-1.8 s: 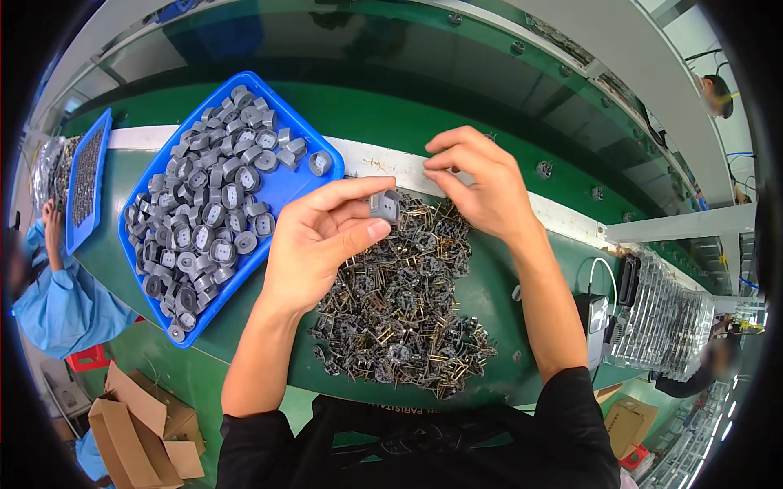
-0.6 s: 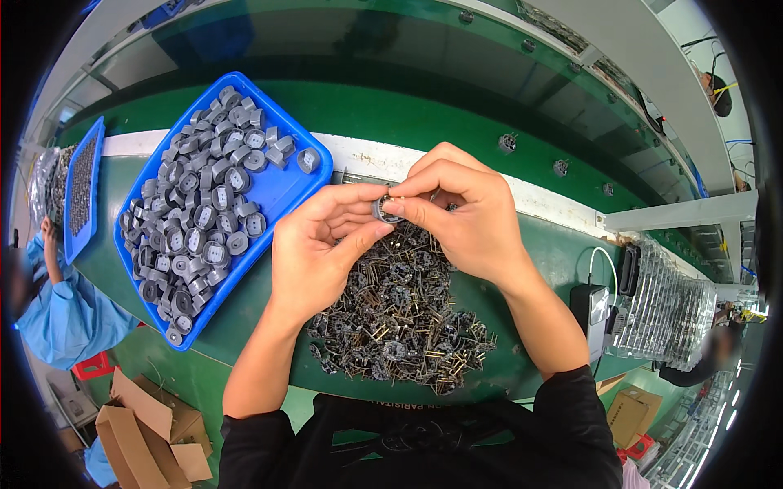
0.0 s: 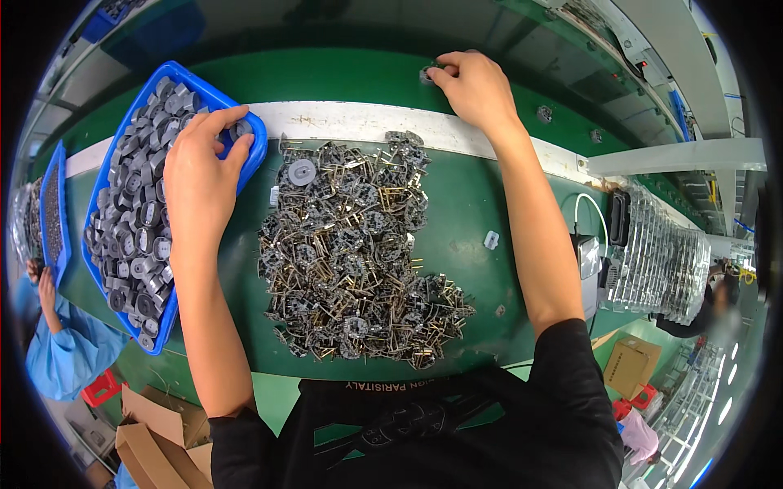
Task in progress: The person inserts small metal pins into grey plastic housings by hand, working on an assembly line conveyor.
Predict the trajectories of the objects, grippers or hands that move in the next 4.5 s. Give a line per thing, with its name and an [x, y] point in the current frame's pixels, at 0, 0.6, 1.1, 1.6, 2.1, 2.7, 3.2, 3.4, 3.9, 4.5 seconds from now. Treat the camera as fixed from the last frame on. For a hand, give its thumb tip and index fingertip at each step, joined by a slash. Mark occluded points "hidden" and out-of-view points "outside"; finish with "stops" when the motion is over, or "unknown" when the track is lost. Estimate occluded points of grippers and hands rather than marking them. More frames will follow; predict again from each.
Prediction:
grey plastic housing: [427, 76] [448, 73] stops
grey plastic housing: [302, 172] [308, 168] [317, 147] [288, 149] [327, 175] [299, 173] [308, 169] [308, 166] [310, 174] [430, 75]
grey plastic housing: [241, 130] [242, 134] [272, 163] [278, 178] [284, 192] [259, 198] [264, 196] [259, 194] [263, 200] [265, 177]
metal pin insert: [429, 72] [448, 70] stops
metal pin insert: hidden hidden hidden hidden [329, 158] [321, 150] [314, 157] [313, 154] [317, 168] [433, 72]
left hand: [242, 139]/[236, 113] [254, 151]/[238, 109] [294, 171]/[291, 135] [278, 152]/[282, 124] [322, 191]/[326, 156] [300, 197]/[300, 154] [318, 195]/[304, 149] [313, 193]/[299, 149] [316, 205]/[299, 157] [288, 172]/[304, 133]
right hand: [433, 74]/[435, 66] [317, 183]/[302, 157] [330, 134]/[304, 130] [308, 161]/[304, 156] [346, 155]/[331, 142] [344, 152]/[350, 139] [331, 168]/[337, 155] [342, 153]/[344, 142] [340, 170]/[337, 159] [430, 73]/[434, 71]

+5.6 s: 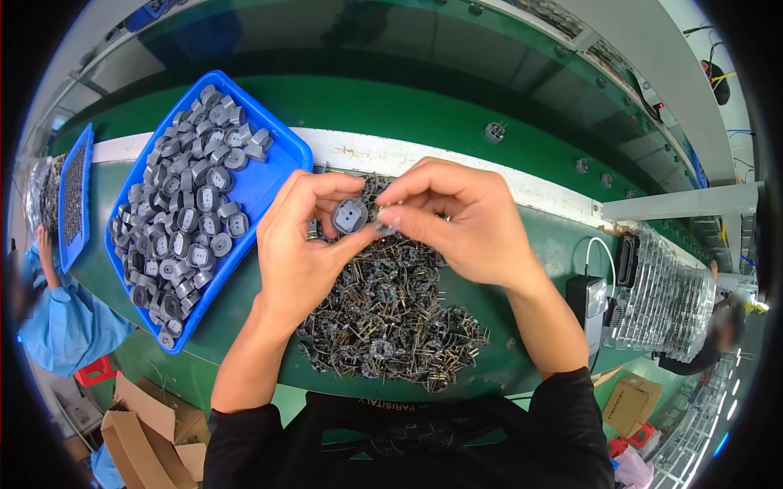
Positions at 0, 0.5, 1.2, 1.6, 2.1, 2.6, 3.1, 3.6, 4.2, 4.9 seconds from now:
grey plastic housing: [350, 215] [381, 212] [363, 215] [371, 218] [466, 108] [564, 154] stops
grey plastic housing: hidden hidden hidden hidden hidden [218, 164] [365, 216] [367, 219] [378, 208] [482, 123]
grey plastic housing: hidden hidden hidden hidden hidden hidden [332, 236] [340, 235] [350, 224] [344, 208]
metal pin insert: [384, 221] [409, 205] [370, 212] [378, 215] [468, 106] [564, 151] stops
metal pin insert: hidden hidden hidden hidden hidden [424, 184] [393, 204] [372, 217] [380, 205] [484, 121]
left hand: [363, 227]/[352, 186] [373, 242]/[374, 177] [369, 231]/[360, 185] [367, 230]/[365, 184] [224, 188]/[201, 169] [219, 182]/[204, 155] [359, 238]/[365, 187] [369, 239]/[366, 179] [362, 228]/[359, 197] [352, 235]/[352, 184]
right hand: [387, 218]/[381, 202] [394, 202]/[387, 188] [373, 219]/[377, 208] [366, 218]/[374, 207] [469, 113]/[469, 106] [458, 190]/[437, 175] [402, 216]/[395, 195] [378, 221]/[380, 206] [389, 199]/[388, 179] [489, 117]/[493, 105]

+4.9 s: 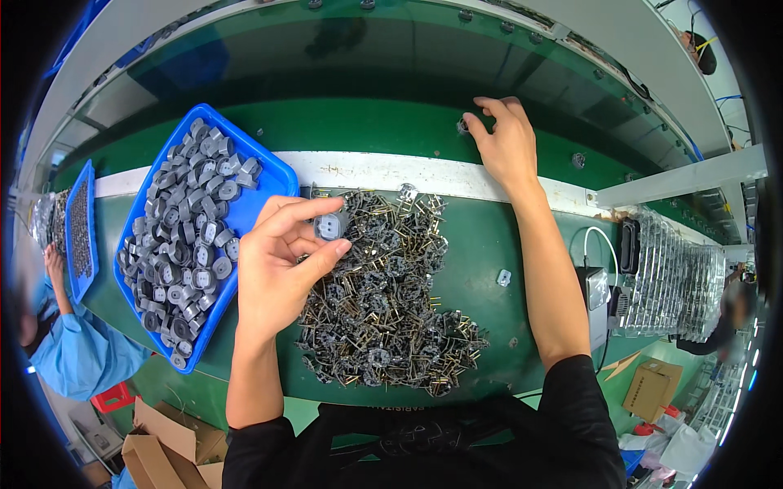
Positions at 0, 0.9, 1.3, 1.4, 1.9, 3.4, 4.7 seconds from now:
grey plastic housing: [464, 126] [551, 153] stops
grey plastic housing: [328, 226] [347, 243] [346, 243] [347, 248] [354, 253] [540, 150] [540, 150]
grey plastic housing: hidden hidden hidden hidden hidden [205, 240] [336, 230]
metal pin insert: [465, 123] [550, 151] stops
metal pin insert: hidden [381, 229] [359, 231] [356, 238] [348, 252] [540, 148] [540, 148]
metal pin insert: hidden hidden hidden hidden hidden [388, 196] [336, 227]
left hand: [340, 250]/[334, 202] [364, 264]/[349, 218] [366, 264]/[341, 223] [367, 266]/[335, 228] [373, 262]/[347, 232] [228, 233]/[223, 200] [344, 261]/[345, 220]
right hand: [469, 119]/[473, 106] [391, 224]/[378, 207] [369, 238]/[361, 217] [359, 242]/[357, 223] [355, 247]/[352, 242] [408, 196]/[396, 179] [365, 245]/[354, 232]

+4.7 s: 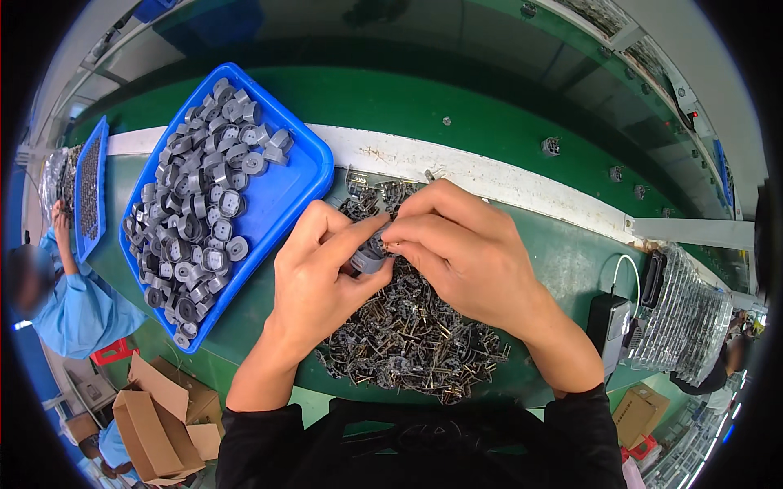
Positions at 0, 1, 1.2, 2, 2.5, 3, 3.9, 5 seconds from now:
grey plastic housing: [384, 238] [384, 253] [383, 251] [490, 126] [545, 151] stops
grey plastic housing: [367, 258] [351, 263] [353, 260] [345, 229] [385, 178] [400, 225] [418, 238] [526, 150]
metal pin insert: [389, 241] [387, 254] [386, 250] [492, 123] [546, 149] stops
metal pin insert: hidden hidden hidden hidden [430, 167] [430, 223] [427, 240] [527, 147]
left hand: [375, 256]/[384, 214] [388, 263]/[392, 213] [386, 256]/[390, 208] [356, 240]/[374, 204] [403, 199]/[399, 153] [413, 248]/[393, 196] [412, 260]/[411, 209] [227, 181]/[217, 155]
right hand: [403, 245]/[395, 232] [406, 242]/[399, 231] [399, 235]/[391, 217] [490, 122]/[493, 114] [436, 183]/[428, 165] [439, 230]/[435, 210] [441, 237]/[444, 223] [483, 207]/[472, 191]

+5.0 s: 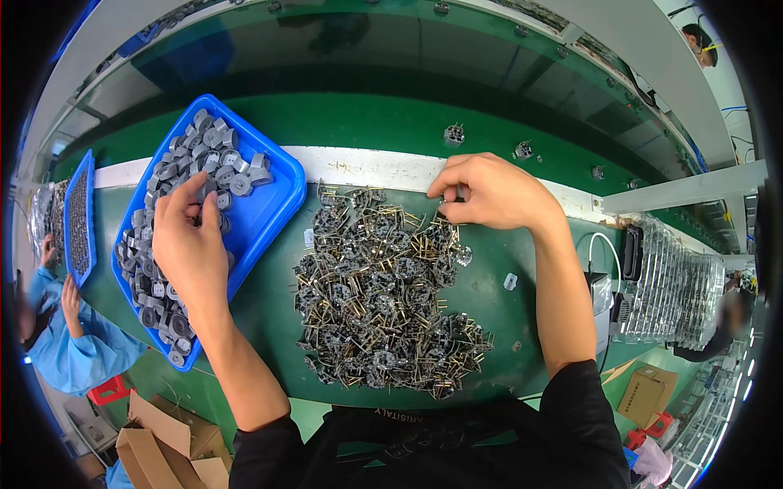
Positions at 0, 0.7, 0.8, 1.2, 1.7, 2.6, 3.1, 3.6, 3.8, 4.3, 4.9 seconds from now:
grey plastic housing: [206, 189] [366, 222] [365, 227] [362, 238] [360, 240] [567, 161] stops
grey plastic housing: hidden hidden hidden hidden hidden [216, 203] [317, 214] [355, 244] [333, 255] [352, 230] [450, 125]
grey plastic housing: hidden hidden hidden hidden hidden [197, 227] [296, 241] [332, 252] [326, 259] [331, 245] [345, 229]
metal pin insert: [440, 205] [426, 223] [411, 227] [363, 236] [358, 238] [567, 158] stops
metal pin insert: hidden hidden hidden hidden hidden hidden [412, 210] [336, 249] [313, 259] [355, 228] [451, 123]
left hand: [211, 202]/[200, 179] [376, 245]/[368, 194] [381, 247]/[371, 198] [387, 245]/[356, 219] [389, 244]/[353, 222] [223, 212]/[208, 194] [339, 240]/[327, 182] [369, 260]/[361, 221] [370, 263]/[362, 223] [369, 249]/[364, 202] [330, 228]/[338, 192]
right hand: [448, 204]/[436, 192] [424, 206]/[419, 194] [412, 217]/[407, 202] [377, 234]/[385, 221] [367, 235]/[381, 223] [450, 207]/[430, 195] [441, 213]/[411, 201] [389, 243]/[387, 228] [384, 241]/[379, 229] [386, 219]/[383, 205] [458, 150]/[453, 131]

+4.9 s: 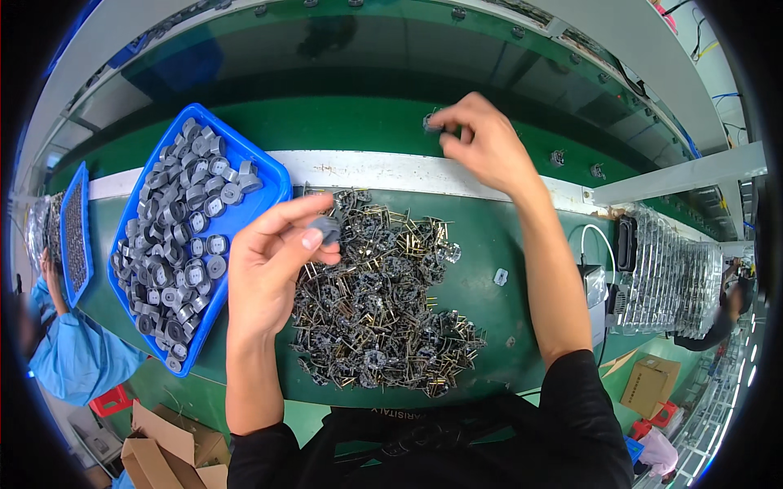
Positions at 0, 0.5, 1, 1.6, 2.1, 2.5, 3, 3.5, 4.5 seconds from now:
grey plastic housing: [432, 123] [458, 127] stops
grey plastic housing: [324, 231] [322, 224] [353, 238] [311, 245] [446, 127] [459, 133] [459, 133] [459, 133] hidden
grey plastic housing: hidden hidden hidden hidden hidden [218, 243] [269, 212] [345, 228] [415, 142]
grey plastic housing: hidden hidden hidden hidden [220, 242] [211, 256] [284, 241] [317, 244] [330, 237]
metal pin insert: [433, 121] [458, 124] stops
metal pin insert: hidden [444, 219] [364, 240] [312, 241] [447, 124] [459, 130] [459, 130] [459, 130] hidden
metal pin insert: hidden hidden hidden hidden hidden [427, 214] [415, 196] [369, 222] [418, 140]
left hand: [318, 231]/[325, 195] [314, 239]/[318, 192] [357, 257]/[351, 206] [356, 250]/[350, 203] [222, 248]/[215, 222] [222, 255]/[215, 226] [265, 216]/[270, 183] [348, 252]/[339, 209] [354, 250]/[339, 221]
right hand: [445, 148]/[441, 129] [462, 224]/[443, 211] [387, 236]/[378, 222] [358, 225]/[359, 202] [448, 129]/[452, 119] [450, 213]/[430, 200] [423, 208]/[413, 191] [384, 233]/[378, 221] [423, 147]/[421, 133]

